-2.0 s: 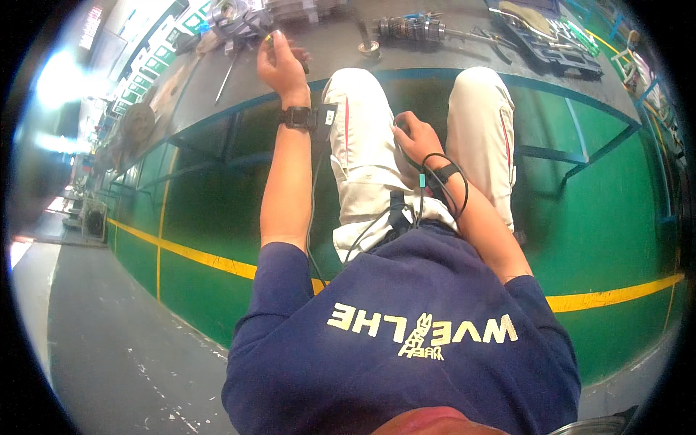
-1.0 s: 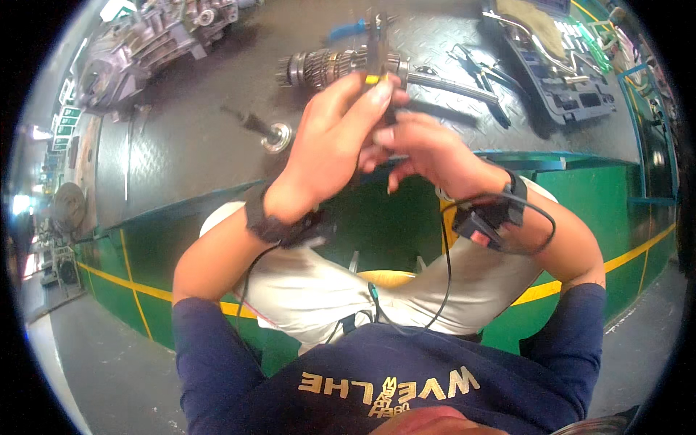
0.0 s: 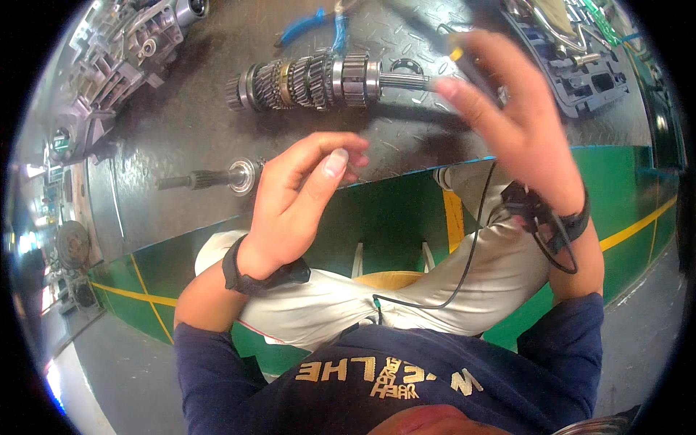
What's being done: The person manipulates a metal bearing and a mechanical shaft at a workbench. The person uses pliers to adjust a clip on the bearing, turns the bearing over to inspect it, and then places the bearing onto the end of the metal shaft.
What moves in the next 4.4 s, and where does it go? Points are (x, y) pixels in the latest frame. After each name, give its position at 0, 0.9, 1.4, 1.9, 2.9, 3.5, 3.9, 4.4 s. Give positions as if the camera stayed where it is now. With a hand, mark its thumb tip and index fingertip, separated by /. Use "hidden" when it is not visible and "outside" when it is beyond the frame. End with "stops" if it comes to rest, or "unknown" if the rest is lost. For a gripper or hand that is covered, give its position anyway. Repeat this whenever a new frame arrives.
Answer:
black and yellow circlip pliers: (448, 46) (431, 72) (493, 92) (534, 109) (476, 81) (374, 134) (387, 148) (370, 184)
steel ball bearing: (373, 82) (388, 83) (447, 87) (492, 135) (324, 131) (258, 187) (264, 193) (274, 194)
left hand: (339, 156)/(362, 143) (340, 197)/(352, 192) (351, 197)/(362, 192) (427, 190)/(432, 165) (262, 165)/(336, 73) (197, 225)/(268, 108) (208, 245)/(272, 111) (220, 244)/(274, 108)
right hand: (444, 89)/(452, 48) (467, 96)/(452, 49) (519, 121)/(509, 75) (553, 143)/(548, 102) (481, 159)/(444, 129) (392, 182)/(373, 121) (406, 184)/(385, 122) (411, 200)/(379, 112)

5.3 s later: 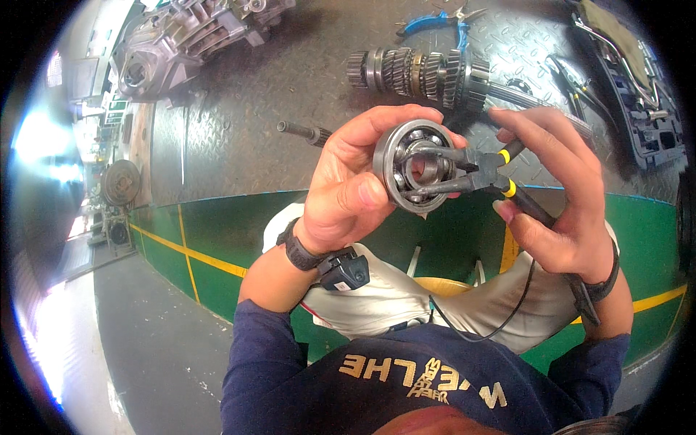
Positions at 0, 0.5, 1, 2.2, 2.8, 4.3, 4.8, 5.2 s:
black and yellow circlip pliers: (488, 172) (498, 169) (499, 175) (502, 170) (494, 167) (518, 164) (544, 144) (545, 155)
steel ball bearing: (416, 166) (413, 163) (421, 173) (434, 176) (435, 174) (432, 187) (436, 175) (423, 157)
left hand: (382, 196)/(432, 102) (372, 202)/(426, 97) (397, 209)/(428, 101) (392, 192)/(457, 128) (391, 177)/(450, 126) (408, 220)/(430, 117) (442, 235)/(436, 106) (414, 184)/(401, 96)
right hand: (523, 215)/(503, 116) (525, 206)/(525, 110) (533, 206)/(538, 108) (542, 205)/(545, 96) (525, 200)/(530, 100) (524, 222)/(523, 128) (536, 199)/(537, 119) (544, 197)/(551, 119)

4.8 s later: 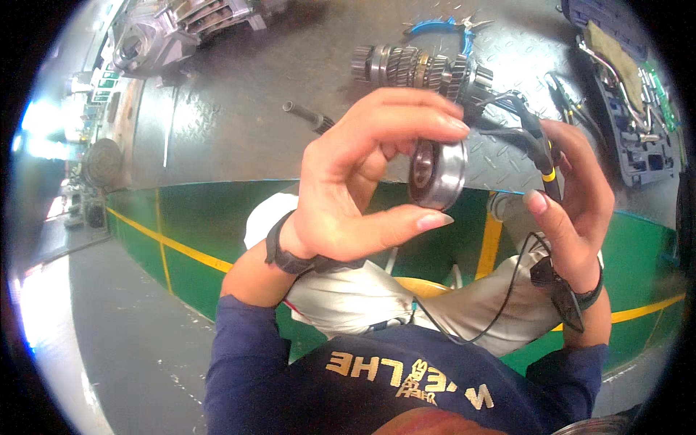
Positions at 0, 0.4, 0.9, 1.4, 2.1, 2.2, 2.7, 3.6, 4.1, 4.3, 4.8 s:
black and yellow circlip pliers: (541, 152) (540, 163) (531, 173) (520, 174) (516, 171) (514, 170) (512, 181) (497, 180) (476, 179) (472, 180) (466, 181)
steel ball bearing: (437, 172) (420, 154) (427, 158) (424, 158) (423, 155) (423, 155) (427, 162) (432, 150) stops
left hand: (441, 232)/(448, 104) (411, 180)/(411, 90) (413, 181)/(423, 98) (414, 181)/(425, 100) (410, 179)/(426, 101) (410, 177)/(425, 101) (416, 182)/(434, 115) (427, 168)/(439, 127) (422, 165)/(431, 129) (421, 165)/(431, 128) (421, 164)/(445, 116)
right hand: (529, 203)/(535, 129) (535, 202)/(548, 130) (531, 205)/(545, 132) (532, 195)/(549, 135) (530, 200)/(534, 137) (530, 200)/(534, 137) (538, 203)/(536, 144) (514, 212)/(511, 168) (486, 211)/(489, 173) (483, 211)/(488, 173) (476, 217)/(494, 197)

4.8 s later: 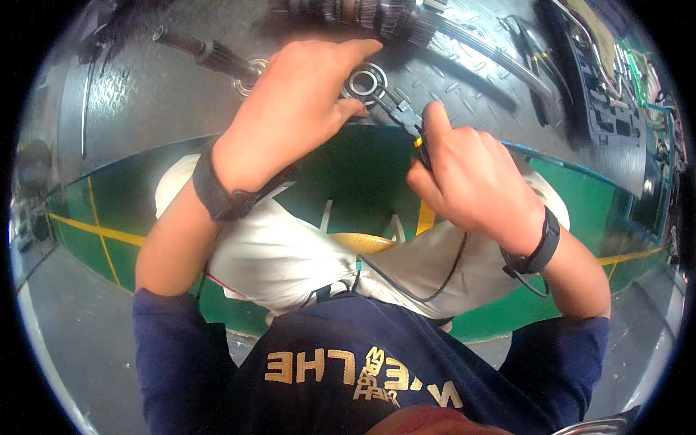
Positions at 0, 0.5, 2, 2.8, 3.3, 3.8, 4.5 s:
black and yellow circlip pliers: (409, 120) (423, 89) (471, 112) (456, 137) (452, 136) (441, 131) (445, 133)
steel ball bearing: (365, 83) (366, 83) (361, 34) (369, 48) (346, 21) (354, 26) (355, 27)
left hand: (353, 101)/(383, 43) (358, 88)/(379, 33) (284, 28)/outside (306, 55)/outside (295, 92)/outside (305, 86)/outside (298, 44)/outside
right hand: (423, 161)/(444, 139) (456, 108)/(437, 120) (457, 165)/(472, 94) (444, 173)/(458, 120) (438, 182)/(451, 117) (431, 179)/(440, 121) (436, 174)/(440, 118)

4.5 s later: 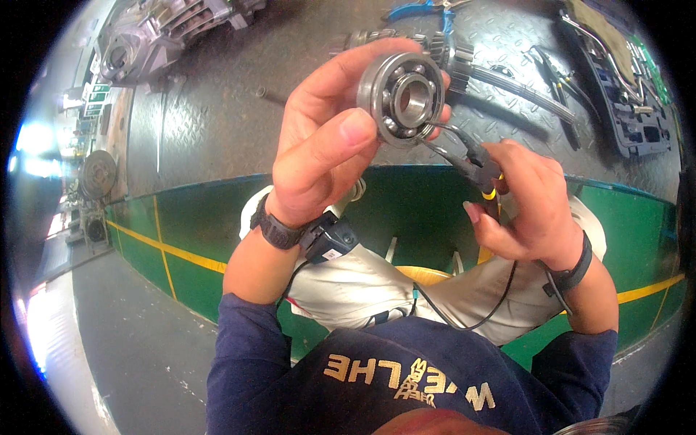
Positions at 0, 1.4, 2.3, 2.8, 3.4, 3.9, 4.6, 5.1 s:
steel ball bearing: (402, 99) (402, 103) (409, 103) (434, 127) (432, 124) (438, 138) stops
left hand: (370, 124)/(403, 41) (323, 71)/(415, 70) (390, 125)/(404, 57) (426, 176)/(426, 56) (413, 155)/(425, 60) (407, 136)/(441, 88) (409, 118)/(446, 100) (421, 119)/(446, 103)

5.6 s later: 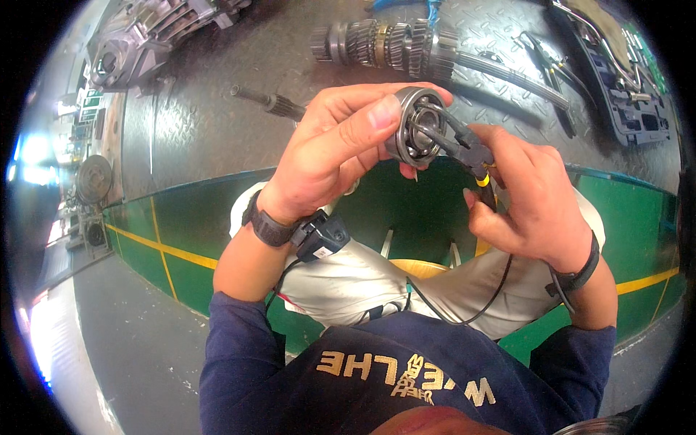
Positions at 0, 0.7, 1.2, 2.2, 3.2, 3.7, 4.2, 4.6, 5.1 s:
black and yellow circlip pliers: (473, 153) (472, 144) (467, 146) (442, 213) (432, 205) (410, 233) (520, 161) (418, 248) (456, 204)
steel ball bearing: (416, 126) (414, 123) (416, 115) (422, 115) (430, 128) (428, 137) (443, 133) (430, 147) (441, 125)
left hand: (387, 95)/(431, 96) (378, 91)/(439, 102) (388, 102)/(426, 80) (394, 93)/(440, 80) (412, 119)/(434, 89) (424, 134)/(439, 103) (434, 174)/(447, 86) (423, 118)/(450, 123) (436, 151)/(447, 98)
right hand: (481, 197)/(470, 134) (485, 183)/(474, 120) (478, 198)/(468, 129) (463, 214)/(473, 188) (455, 225)/(438, 175) (448, 249)/(439, 209) (533, 294)/(496, 212) (453, 267)/(449, 219) (480, 285)/(451, 215)

